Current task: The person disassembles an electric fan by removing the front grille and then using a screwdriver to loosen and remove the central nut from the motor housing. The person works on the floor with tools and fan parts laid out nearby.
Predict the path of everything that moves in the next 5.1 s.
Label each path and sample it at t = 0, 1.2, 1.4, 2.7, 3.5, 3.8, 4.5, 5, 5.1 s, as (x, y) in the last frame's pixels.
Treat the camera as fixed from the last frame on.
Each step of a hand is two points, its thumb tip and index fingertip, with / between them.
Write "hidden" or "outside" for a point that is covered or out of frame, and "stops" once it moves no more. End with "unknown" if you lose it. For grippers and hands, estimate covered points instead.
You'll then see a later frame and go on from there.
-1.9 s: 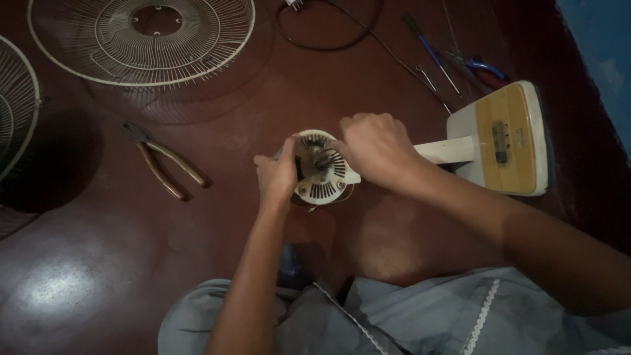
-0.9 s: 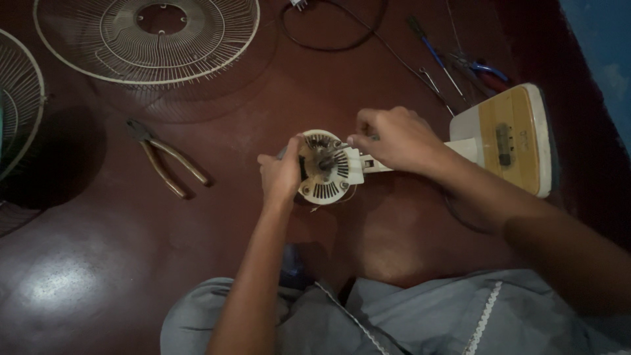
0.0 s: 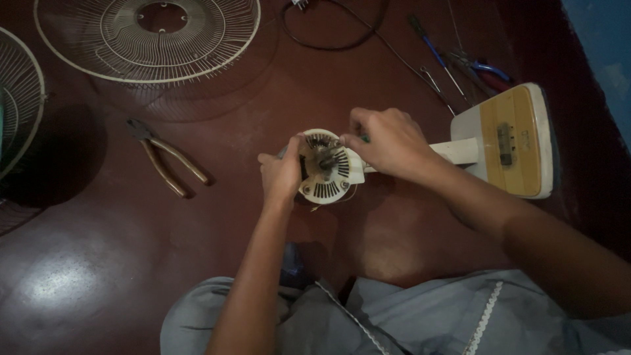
green-handled screwdriver: (359, 139) (347, 147) (352, 143) (345, 145) (344, 135) (367, 140) (363, 138) (345, 141) (339, 144)
right hand: (342, 141)/(357, 137) (348, 158)/(342, 135) (352, 153)/(345, 126) (352, 150)/(353, 133) (340, 150)/(345, 132) (353, 143)/(362, 138) (350, 143)/(360, 139) (339, 143)/(357, 141) (338, 144)/(358, 145)

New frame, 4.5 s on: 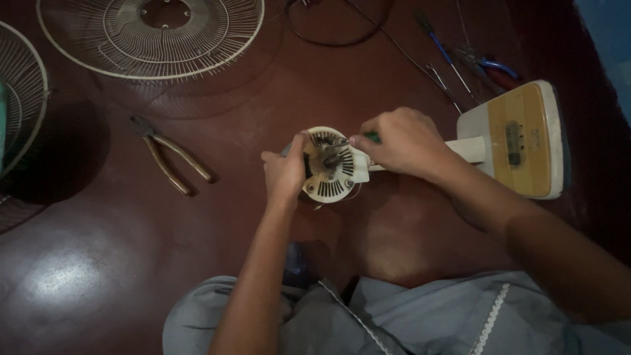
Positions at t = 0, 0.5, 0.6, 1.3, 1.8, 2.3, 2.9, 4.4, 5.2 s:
green-handled screwdriver: (365, 138) (347, 141) (341, 144) (355, 139) (361, 137) (361, 134) (357, 139) (345, 145) (356, 141)
right hand: (352, 143)/(362, 140) (341, 143)/(359, 141) (340, 144)/(360, 145) (351, 149)/(353, 127) (349, 145)/(357, 134) (350, 143)/(359, 133) (347, 146)/(355, 134) (355, 155)/(339, 131) (347, 153)/(353, 140)

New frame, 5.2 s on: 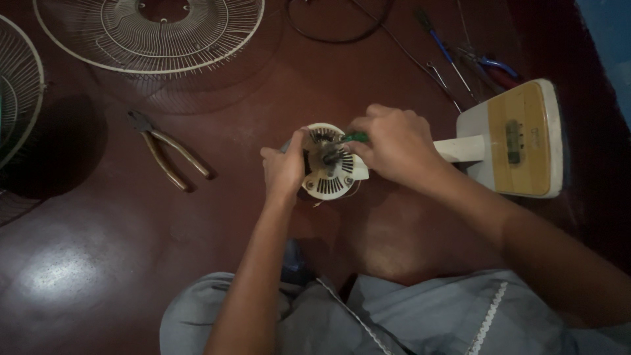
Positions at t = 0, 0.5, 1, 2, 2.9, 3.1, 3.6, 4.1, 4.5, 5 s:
green-handled screwdriver: (355, 137) (355, 138) (350, 138) (340, 141) (347, 128) (338, 129) stops
right hand: (346, 149)/(353, 136) (351, 151)/(351, 137) (354, 150)/(343, 135) (338, 138)/(361, 131) (334, 142)/(349, 143) (324, 144)/(338, 141) (325, 147)/(334, 149) (327, 149)/(333, 145) stops

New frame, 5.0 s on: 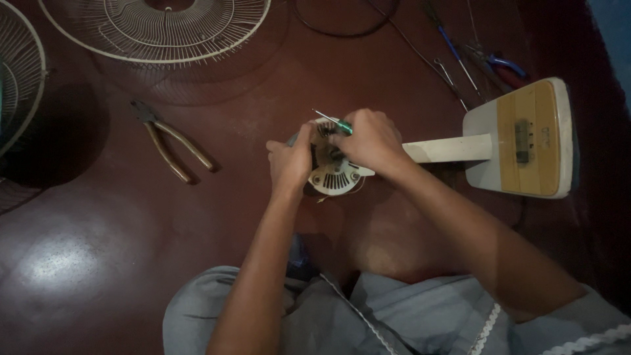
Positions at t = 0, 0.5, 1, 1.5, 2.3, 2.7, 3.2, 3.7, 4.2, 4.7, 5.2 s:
green-handled screwdriver: (342, 125) (346, 126) (377, 123) (361, 116) (360, 66) (347, 89) (327, 80) (323, 81) (343, 64) (355, 49) (368, 33)
small metal screw: hidden hidden (353, 127) (331, 131) hidden hidden hidden hidden (314, 72) stops
left hand: (310, 124)/(280, 145) (312, 125)/(279, 144) (313, 124)/(279, 145) (304, 118)/(275, 137) (298, 112)/(289, 127) (284, 103)/(278, 120) (280, 106)/(279, 121) (286, 108)/(282, 124) (298, 115)/(292, 129) (297, 134)/(288, 140) (288, 137)/(282, 142)
right hand: (333, 140)/(343, 138) (336, 141)/(345, 141) (360, 124)/(361, 130) (340, 132)/(342, 130) (344, 82)/(346, 82) (341, 100)/(340, 102) (319, 87)/(317, 87) (315, 89)/(315, 88) (343, 68)/(342, 57) (367, 52)/(371, 51) (374, 36)/(376, 35)

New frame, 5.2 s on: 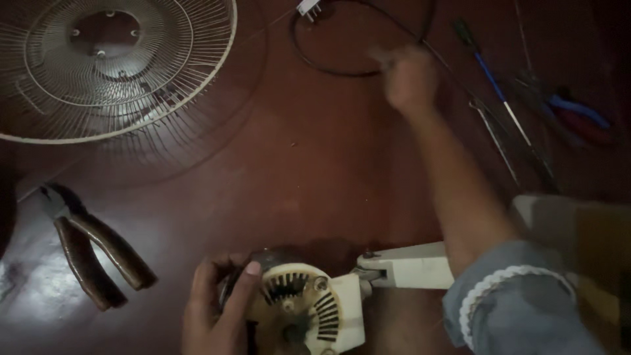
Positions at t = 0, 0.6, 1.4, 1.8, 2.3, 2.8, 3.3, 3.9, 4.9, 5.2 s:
green-handled screwdriver: (385, 65) (459, 60) (590, 50) (598, 151) outside outside (450, 281) (387, 339) (381, 352) (378, 338)
black power cord with white plug: (363, 73) (462, 20) (540, 46) (526, 108) stops
left hand: (252, 266)/(246, 265) (249, 262)/(244, 260) (264, 261)/(258, 263) (247, 250)/(240, 243) (155, 257)/(151, 232) (259, 326)/(229, 261) (230, 236)/(223, 225) (261, 255)/(254, 234) (262, 256)/(248, 238) (266, 255)/(246, 238)
right hand: (393, 70)/(397, 67) (541, 48)/(548, 35) (612, 80)/outside (593, 181)/(594, 163) outside outside (470, 280)/(448, 261) (396, 339)/(391, 321) outside/(385, 340) (385, 351)/(389, 319)

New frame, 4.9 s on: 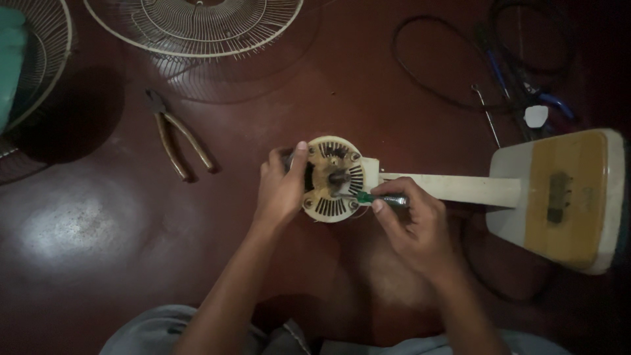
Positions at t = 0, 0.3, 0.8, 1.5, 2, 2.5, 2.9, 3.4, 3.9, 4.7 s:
green-handled screwdriver: (373, 198) (372, 194) (371, 189) (370, 179) (359, 188) (360, 193) (360, 195) (360, 194) (351, 187) (344, 189)
left hand: (301, 144)/(285, 150) (304, 145)/(284, 150) (301, 141)/(283, 146) (351, 186)/(360, 172) (350, 195)/(351, 173) (305, 159)/(293, 142) (306, 157)/(293, 140) (304, 156)/(293, 141) (308, 152)/(294, 137) (308, 154)/(297, 137)
right hand: (376, 201)/(376, 194) (375, 194)/(381, 187) (374, 184)/(374, 187) (360, 186)/(371, 177) (371, 185)/(388, 193) (374, 188)/(391, 196) (370, 189)/(388, 197) (365, 193)/(382, 197) (353, 182)/(384, 194) (369, 192)/(382, 194)

